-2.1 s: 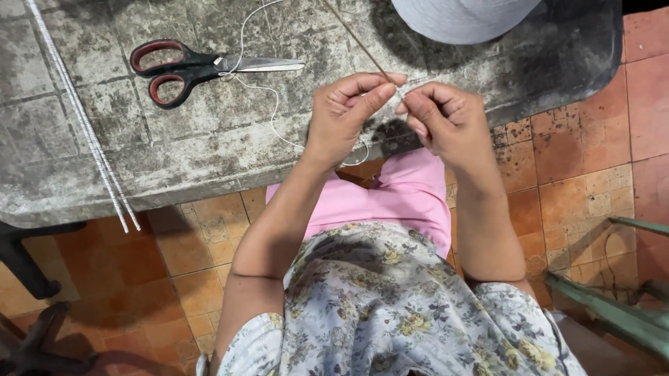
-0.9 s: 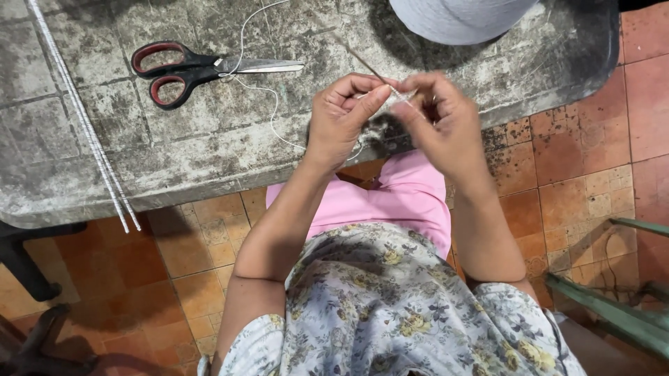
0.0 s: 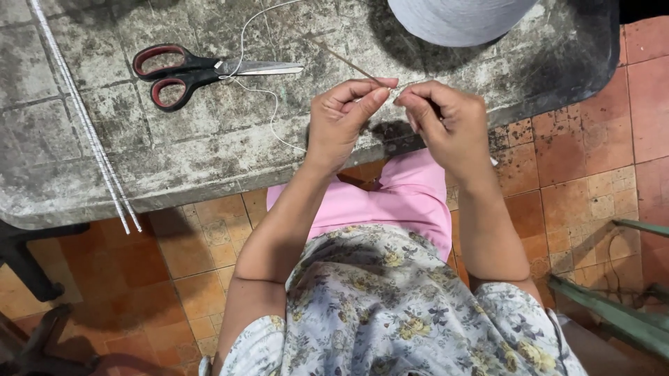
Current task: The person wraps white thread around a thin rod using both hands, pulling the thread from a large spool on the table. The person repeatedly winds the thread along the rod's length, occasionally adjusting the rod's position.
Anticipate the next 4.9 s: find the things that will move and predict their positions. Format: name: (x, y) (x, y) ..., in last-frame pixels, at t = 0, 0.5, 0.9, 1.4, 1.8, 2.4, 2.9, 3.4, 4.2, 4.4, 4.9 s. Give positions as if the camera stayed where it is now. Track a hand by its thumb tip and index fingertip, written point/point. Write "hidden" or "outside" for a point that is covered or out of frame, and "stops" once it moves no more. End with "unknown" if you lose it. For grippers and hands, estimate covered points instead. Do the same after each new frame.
thin rod partly wrapped in white thread: (363, 72) (365, 74) (364, 81) (382, 81) (383, 68) (388, 67) (372, 73) (371, 84) (372, 83) (374, 81) (375, 76)
white thread: (272, 93) (270, 94) (270, 93) (274, 91) (280, 89) (277, 89) (270, 91) (269, 92) (265, 92) (264, 90) (258, 90)
left hand: (392, 88)/(389, 81) (390, 87)/(387, 81) (387, 91)/(383, 88) (403, 83)/(397, 83) (408, 82)/(405, 82) (405, 77)/(409, 73) (394, 83)/(389, 79) (395, 89)/(389, 85) (386, 90)/(385, 72) (396, 91)/(396, 97) (396, 84)/(386, 90)
right hand: (402, 92)/(398, 107) (400, 98)/(392, 110) (400, 97)/(404, 98) (413, 98)/(418, 95) (420, 92)/(416, 102) (414, 94)/(410, 96) (395, 97)/(398, 95) (387, 106)/(390, 103) (403, 105)/(396, 117) (403, 104)/(396, 115) (398, 99)/(397, 102)

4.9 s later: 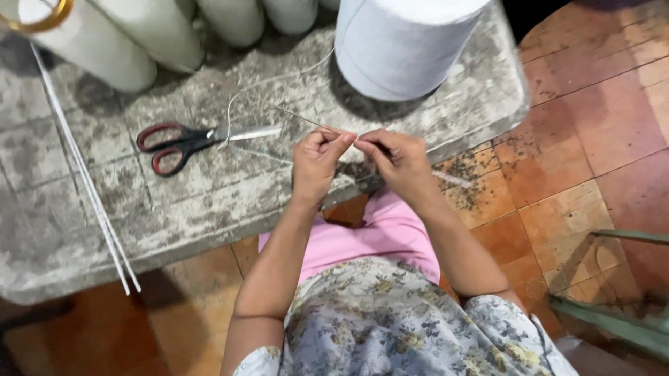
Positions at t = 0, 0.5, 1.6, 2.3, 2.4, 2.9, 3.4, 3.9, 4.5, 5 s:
thin rod partly wrapped in white thread: (337, 131) (337, 134) (300, 131) (283, 146) (284, 148) (304, 147) (317, 152) (320, 156) (325, 151) (329, 141)
white thread: (245, 150) (239, 148) (210, 127) (204, 131) (202, 129) (213, 127) (225, 124) (231, 123) (240, 129) (253, 124)
left hand: (354, 134)/(348, 140) (349, 138)/(344, 139) (309, 137)/(310, 134) (303, 147)/(296, 146) (308, 151)/(294, 142) (315, 149)/(314, 140) (341, 157)/(328, 141) (336, 159)/(320, 142) (338, 150)/(333, 150) (341, 143)/(340, 145)
right hand: (356, 145)/(356, 148) (356, 150)/(356, 155) (327, 138)/(327, 148) (305, 160)/(307, 160) (308, 159)/(307, 161) (330, 154)/(327, 167) (332, 163)/(329, 163) (336, 164)/(333, 169) (336, 165)/(337, 160) (349, 149)/(349, 164)

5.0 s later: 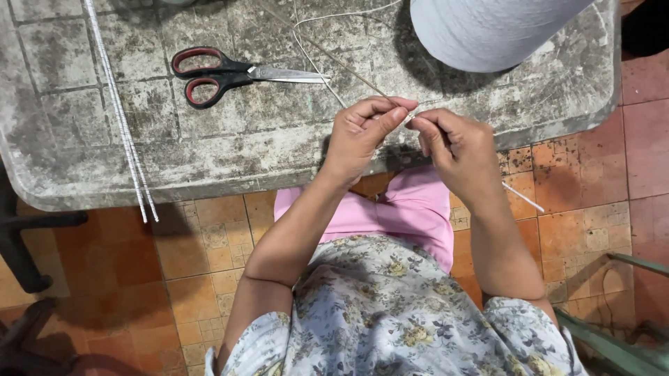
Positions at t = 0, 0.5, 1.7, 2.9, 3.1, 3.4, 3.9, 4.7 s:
thin rod partly wrapped in white thread: (395, 102) (395, 105) (404, 111) (407, 112) (403, 110) (402, 110) (403, 113) (413, 106)
white thread: (314, 65) (326, 69) (332, 73) (339, 72) (340, 73) (340, 74) (338, 75) (346, 72)
right hand: (417, 116)/(411, 133) (419, 116)/(407, 134) (422, 111)/(422, 110) (428, 119)/(425, 137) (413, 136)/(419, 121) (416, 120)/(412, 127) (415, 123)/(415, 128) (422, 115)/(430, 114)

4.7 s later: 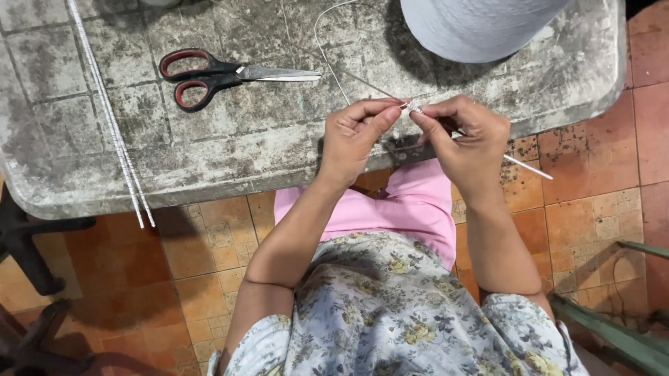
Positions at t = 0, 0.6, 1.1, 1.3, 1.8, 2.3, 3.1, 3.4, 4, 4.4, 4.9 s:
thin rod partly wrapped in white thread: (401, 102) (397, 108) (397, 105) (397, 106) (400, 116) (394, 113) (394, 108) (396, 109) (385, 97) (399, 104) (397, 119)
white thread: (330, 69) (332, 69) (339, 67) (339, 67) (339, 66) (342, 65) (343, 68) (345, 65) (349, 57) (350, 61) (354, 63)
left hand: (401, 108)/(401, 101) (403, 105)/(406, 99) (404, 104)/(402, 98) (406, 105)/(401, 100) (410, 116)/(402, 107) (401, 110)/(396, 106) (404, 108)/(403, 103) (398, 106)/(395, 103) (368, 96)/(368, 99) (389, 99)/(386, 104) (402, 111)/(396, 109)
right hand: (411, 111)/(419, 110) (419, 111)/(413, 134) (418, 113)/(409, 127) (405, 128)/(413, 117) (402, 124)/(402, 124) (400, 125)/(399, 123) (405, 117)/(403, 125) (413, 115)/(409, 125) (387, 105)/(398, 89) (402, 108)/(406, 108) (398, 136)/(404, 120)

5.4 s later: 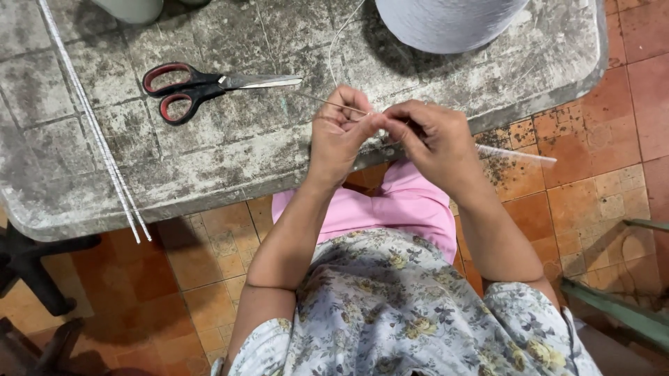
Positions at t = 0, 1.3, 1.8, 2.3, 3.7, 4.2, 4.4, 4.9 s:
thin rod partly wrapped in white thread: (374, 116) (373, 108) (381, 111) (378, 107) (383, 110) (385, 105) (383, 107) (378, 110)
white thread: (331, 65) (339, 65) (341, 63) (347, 66) (367, 66) (375, 63) (360, 64) (368, 64)
left hand: (391, 114)/(375, 106) (382, 109)/(381, 104) (375, 98)/(368, 109) (381, 108)/(382, 107) (374, 104)/(382, 108) (373, 106)/(372, 96) (375, 107)/(376, 101) (374, 101)/(369, 105)
right hand: (381, 127)/(378, 123) (391, 109)/(388, 129) (385, 104)/(380, 107) (397, 108)/(391, 128) (394, 110)/(386, 125) (395, 107)/(392, 120) (395, 104)/(391, 123) (378, 110)/(380, 109)

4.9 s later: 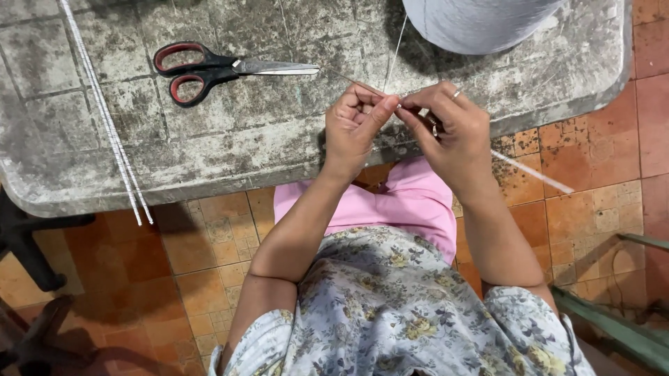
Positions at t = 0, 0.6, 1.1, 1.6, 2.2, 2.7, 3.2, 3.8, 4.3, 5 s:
thin rod partly wrapped in white thread: (400, 107) (404, 104) (390, 94) (392, 99) (399, 100) (400, 106) (398, 107) (401, 111) (410, 104) (405, 104)
white thread: (395, 57) (397, 58) (423, 56) (410, 53) (405, 61) (428, 57) (416, 49) (417, 51) (427, 51) (435, 48)
left hand: (398, 96)/(391, 100) (399, 96)/(401, 93) (369, 91)/(368, 92) (371, 90)/(370, 96) (389, 96)/(386, 98) (394, 95)/(390, 98) (392, 100)/(384, 104) (403, 105)/(397, 97) (406, 100)/(403, 89) (401, 99)/(402, 88)
right hand: (400, 107)/(402, 105) (409, 111)/(411, 113) (388, 109)/(402, 86) (392, 97)/(390, 95) (406, 106)/(407, 108) (395, 109)/(402, 103) (390, 109)/(397, 105) (401, 115)/(399, 129) (421, 104)/(411, 123) (405, 110)/(401, 115)

